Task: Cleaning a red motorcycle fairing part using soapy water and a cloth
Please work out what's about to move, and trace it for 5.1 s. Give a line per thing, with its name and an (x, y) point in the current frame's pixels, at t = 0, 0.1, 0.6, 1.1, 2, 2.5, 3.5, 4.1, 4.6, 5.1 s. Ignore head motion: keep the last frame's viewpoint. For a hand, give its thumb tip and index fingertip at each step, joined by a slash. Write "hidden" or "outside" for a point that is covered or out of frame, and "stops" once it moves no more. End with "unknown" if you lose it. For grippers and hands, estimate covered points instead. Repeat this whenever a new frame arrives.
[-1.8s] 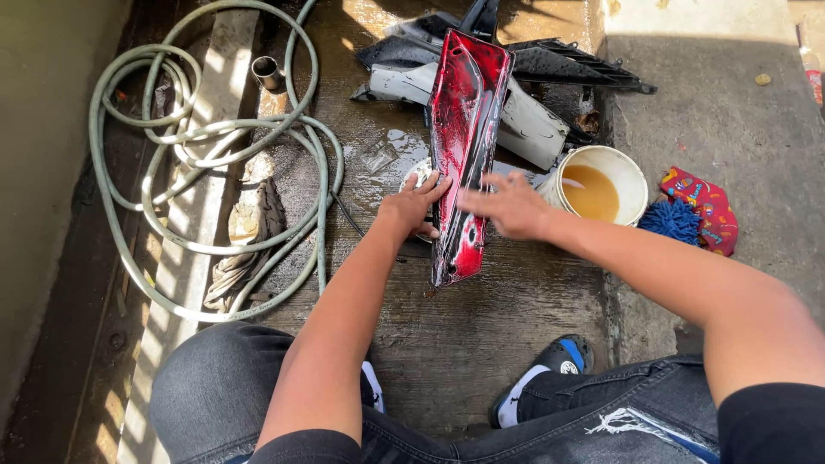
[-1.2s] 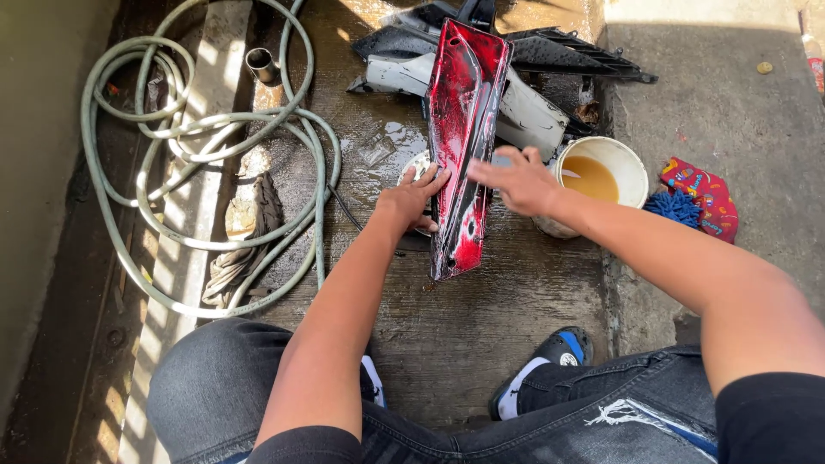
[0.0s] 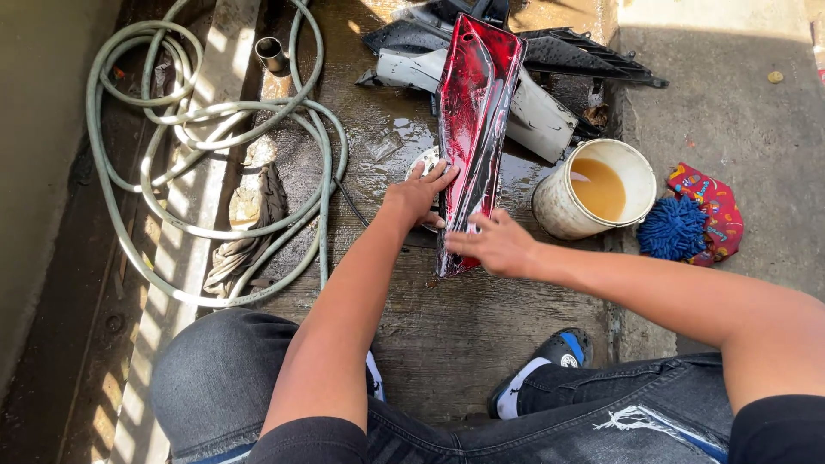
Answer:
right hand: (488, 242)/(447, 240) (496, 217)/(454, 206) (489, 245)/(449, 242) (496, 229)/(456, 227) (513, 221)/(472, 236) (520, 231)/(481, 249) (508, 203)/(466, 200) (502, 217)/(458, 216) (502, 204)/(460, 194) (497, 220)/(455, 216)

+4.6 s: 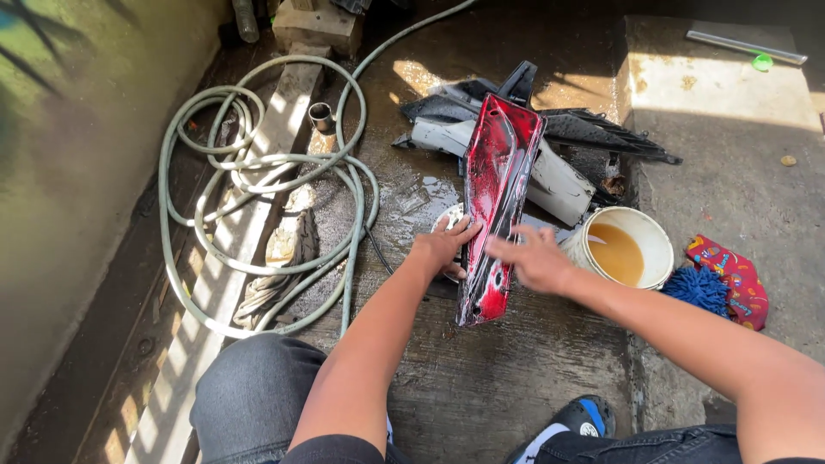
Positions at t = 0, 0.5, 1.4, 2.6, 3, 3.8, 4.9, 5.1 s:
right hand: (521, 259)/(481, 248) (516, 274)/(475, 269) (516, 285)/(474, 282) (523, 293)/(477, 300) (534, 299)/(488, 315) (521, 302)/(480, 322) (523, 263)/(487, 254) (518, 282)/(478, 282)

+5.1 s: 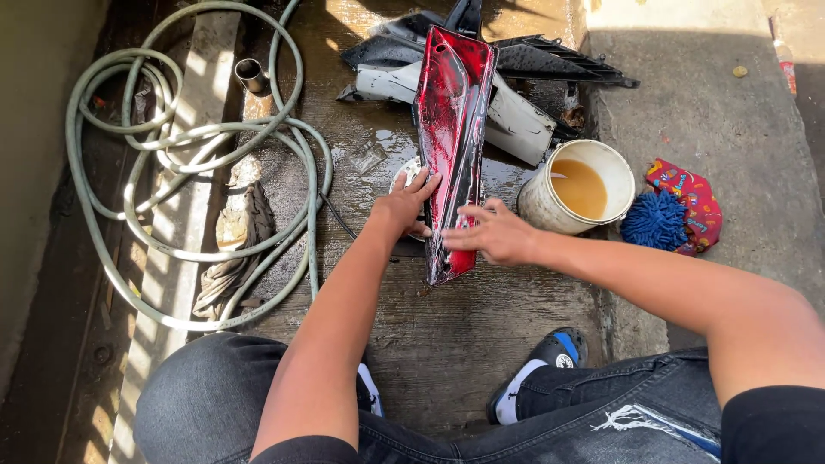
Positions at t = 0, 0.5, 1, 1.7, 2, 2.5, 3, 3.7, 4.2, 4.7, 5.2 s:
right hand: (483, 237)/(443, 240) (483, 232)/(442, 231) (484, 235)/(446, 238) (484, 230)/(448, 227) (484, 228)/(446, 226) (476, 251)/(439, 252) (486, 224)/(450, 219) (479, 230)/(445, 230) (481, 238)/(441, 239) (484, 204)/(449, 198) (532, 230)/(522, 215)

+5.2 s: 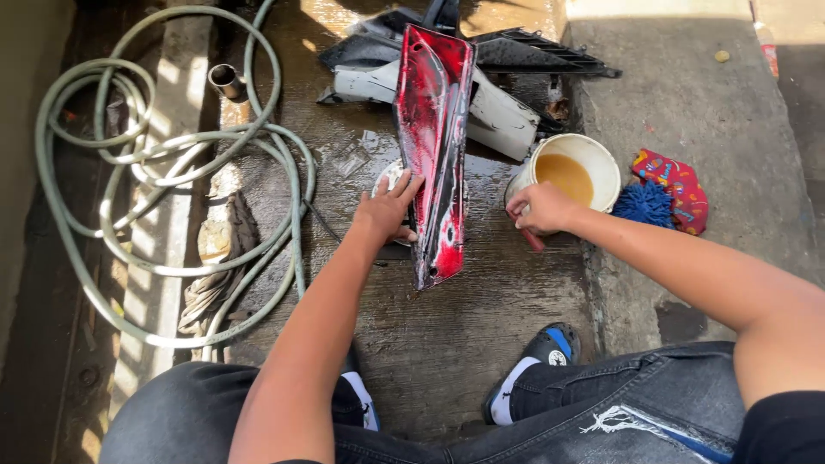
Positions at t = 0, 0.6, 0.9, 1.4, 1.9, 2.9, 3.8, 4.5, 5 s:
red motorcycle fairing panel: (436, 150) (436, 146) (436, 147) (439, 142) (445, 142) (441, 147) (441, 150) (443, 144) (426, 193)
small rolled reddish-brown scrubbing cloth: (531, 238) (504, 235) (504, 235) (504, 235) (504, 235) (504, 235) (499, 172) (468, 134) (438, 183)
left hand: (414, 239)/(420, 177) (412, 239)/(425, 178) (415, 237)/(426, 180) (420, 232)/(428, 175) (424, 235)/(428, 172) (422, 239)/(438, 183) (428, 238)/(442, 182) (429, 194)/(433, 158) (398, 230)/(444, 165)
right hand: (520, 227)/(510, 212) (559, 175)/(566, 175) (544, 151)/(538, 169) (433, 243)/(436, 235) (449, 251)/(431, 217) (490, 229)/(474, 209) (505, 174)/(499, 176) (458, 137)/(476, 138) (446, 182)/(460, 174)

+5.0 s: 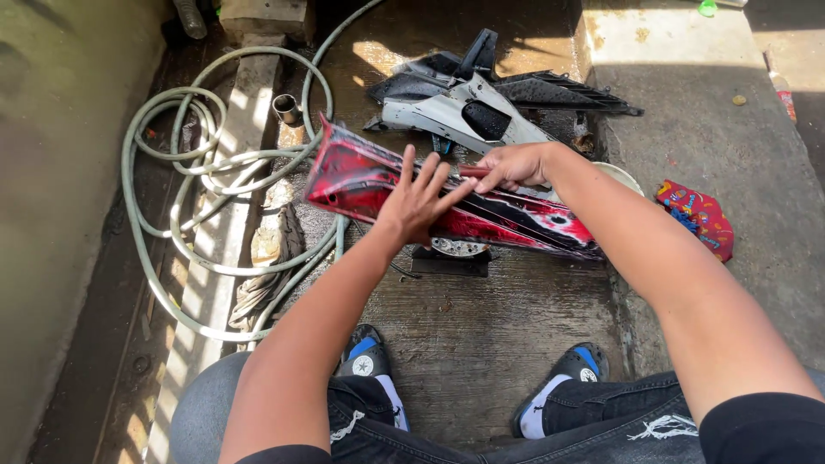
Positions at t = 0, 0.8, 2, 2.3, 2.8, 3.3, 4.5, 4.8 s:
red motorcycle fairing panel: (451, 204) (422, 218) (436, 220) stops
small rolled reddish-brown scrubbing cloth: (474, 171) (501, 188) hidden hidden hidden hidden hidden hidden
left hand: (423, 238)/(469, 179) (438, 261)/(445, 195) (450, 250)/(453, 201) (449, 254)/(451, 200) stops
right hand: (471, 193)/(484, 187) (490, 200)/(491, 191) (471, 229)/(458, 203) (507, 208)/(498, 178) (517, 208)/(491, 187) (540, 192)/(524, 159) (524, 215)/(504, 191) (530, 213)/(499, 192)

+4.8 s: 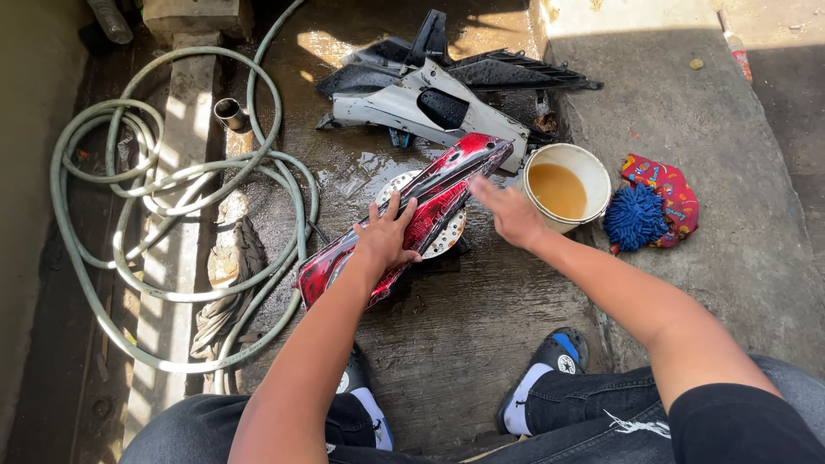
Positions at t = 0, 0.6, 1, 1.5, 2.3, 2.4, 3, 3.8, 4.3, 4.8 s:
right hand: (500, 203)/(467, 184) (500, 194)/(474, 169) (493, 196)/(463, 173) (488, 185)/(468, 154) (494, 200)/(466, 173) (504, 187)/(486, 152) (509, 180)/(496, 141) (480, 202)/(447, 182) (505, 187)/(486, 154) (493, 206)/(458, 190)

